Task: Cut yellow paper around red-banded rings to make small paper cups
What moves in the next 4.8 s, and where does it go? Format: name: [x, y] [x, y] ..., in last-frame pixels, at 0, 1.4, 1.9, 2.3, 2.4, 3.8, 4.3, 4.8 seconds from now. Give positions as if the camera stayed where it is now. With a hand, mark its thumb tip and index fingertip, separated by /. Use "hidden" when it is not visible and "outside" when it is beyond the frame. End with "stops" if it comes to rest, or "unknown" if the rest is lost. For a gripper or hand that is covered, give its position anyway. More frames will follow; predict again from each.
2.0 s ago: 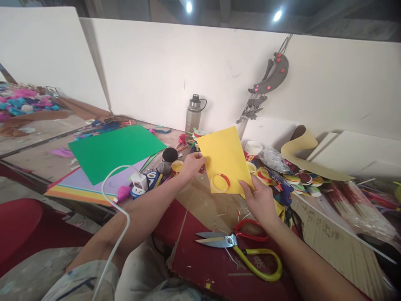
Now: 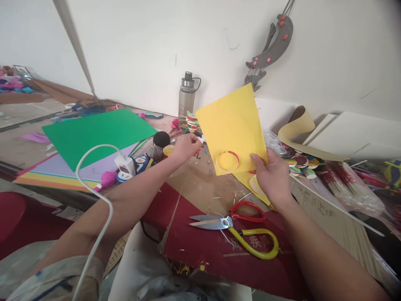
yellow paper sheet with attached red-banded ring: [232, 131] [230, 124] [228, 127] [232, 140] [230, 143] [214, 179] stops
left hand: [198, 145]/[200, 147] [221, 150]/[225, 146] [218, 144]/[222, 143] [217, 148]/[221, 148] [216, 144]/[221, 148] [202, 142]/[195, 148] [204, 149]/[194, 153] [204, 146]/[195, 151]
right hand: [251, 154]/[250, 153] [234, 158]/[237, 153] [250, 151]/[251, 152] [247, 153]/[250, 151] [244, 155]/[247, 152] [221, 170]/[219, 175] [227, 185]/[221, 184] [220, 168]/[219, 167]

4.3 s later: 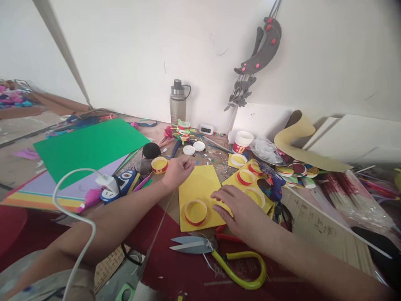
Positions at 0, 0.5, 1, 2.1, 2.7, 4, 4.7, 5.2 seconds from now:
yellow paper sheet with attached red-banded ring: [202, 196] [202, 196] [200, 195] [212, 162] [209, 152] [213, 139] [211, 138] [208, 143]
right hand: [213, 203]/[208, 202] [209, 182]/[208, 182] [191, 216]/[192, 190] [201, 192]/[204, 173] [223, 170]/[226, 164] [214, 178]/[220, 164] [213, 179]/[218, 167] [216, 177]/[222, 168]

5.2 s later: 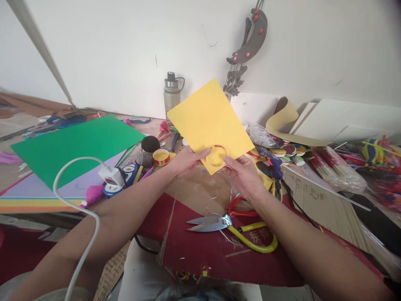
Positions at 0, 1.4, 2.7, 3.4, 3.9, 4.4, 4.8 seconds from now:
yellow paper sheet with attached red-banded ring: [211, 126] [239, 114] [206, 114] [198, 115] [194, 113] [186, 108] [186, 104]
scissors with red and yellow handles: [227, 222] [227, 222] [227, 222] [227, 222] [254, 176] [235, 153] [226, 161]
left hand: [213, 150]/[217, 145] [214, 147]/[205, 161] [214, 148]/[216, 144] [209, 142]/[208, 139] [197, 132]/[200, 129] [191, 128]/[192, 124] [192, 125]/[191, 119]
right hand: [223, 156]/[225, 151] [241, 145]/[245, 146] [231, 150]/[230, 153] [248, 231]/[226, 210] [240, 191]/[233, 170] [223, 155]/[222, 153] [213, 164]/[216, 167]

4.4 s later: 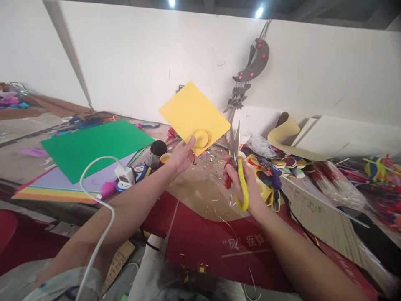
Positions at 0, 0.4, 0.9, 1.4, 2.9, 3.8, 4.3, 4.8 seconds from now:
yellow paper sheet with attached red-banded ring: [194, 118] [194, 115] [199, 118] [200, 118] [207, 122] [212, 124] stops
scissors with red and yellow handles: [236, 161] [227, 168] stops
left hand: [197, 136]/[198, 132] [199, 134]/[198, 128] [205, 139]/[204, 132] [205, 138]/[205, 132] [211, 145]/[211, 139] [210, 142]/[212, 141] stops
right hand: [224, 163]/[224, 160] [216, 170]/[218, 173] [216, 168]/[218, 172] [216, 168]/[220, 175] [219, 167]/[222, 173] unknown

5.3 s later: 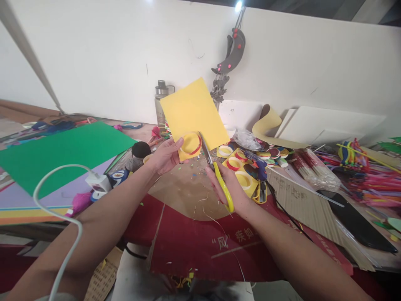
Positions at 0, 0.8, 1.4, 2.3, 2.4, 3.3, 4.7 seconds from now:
yellow paper sheet with attached red-banded ring: [195, 120] [195, 117] [198, 117] [204, 122] [204, 122] [209, 125] [210, 118]
left hand: [187, 138]/[192, 136] [183, 134]/[185, 128] [190, 138]/[191, 133] [189, 142]/[194, 137] [189, 142]/[194, 138] [188, 139]/[191, 139] [191, 141]/[191, 135]

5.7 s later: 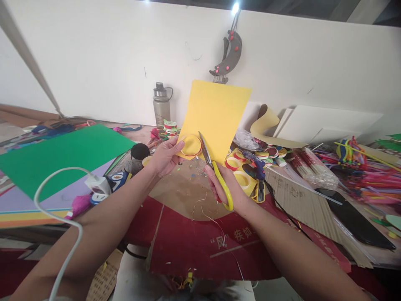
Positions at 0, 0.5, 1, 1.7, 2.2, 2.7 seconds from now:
yellow paper sheet with attached red-banded ring: [212, 122] [211, 123] [214, 123] [220, 125] [220, 126] [218, 129]

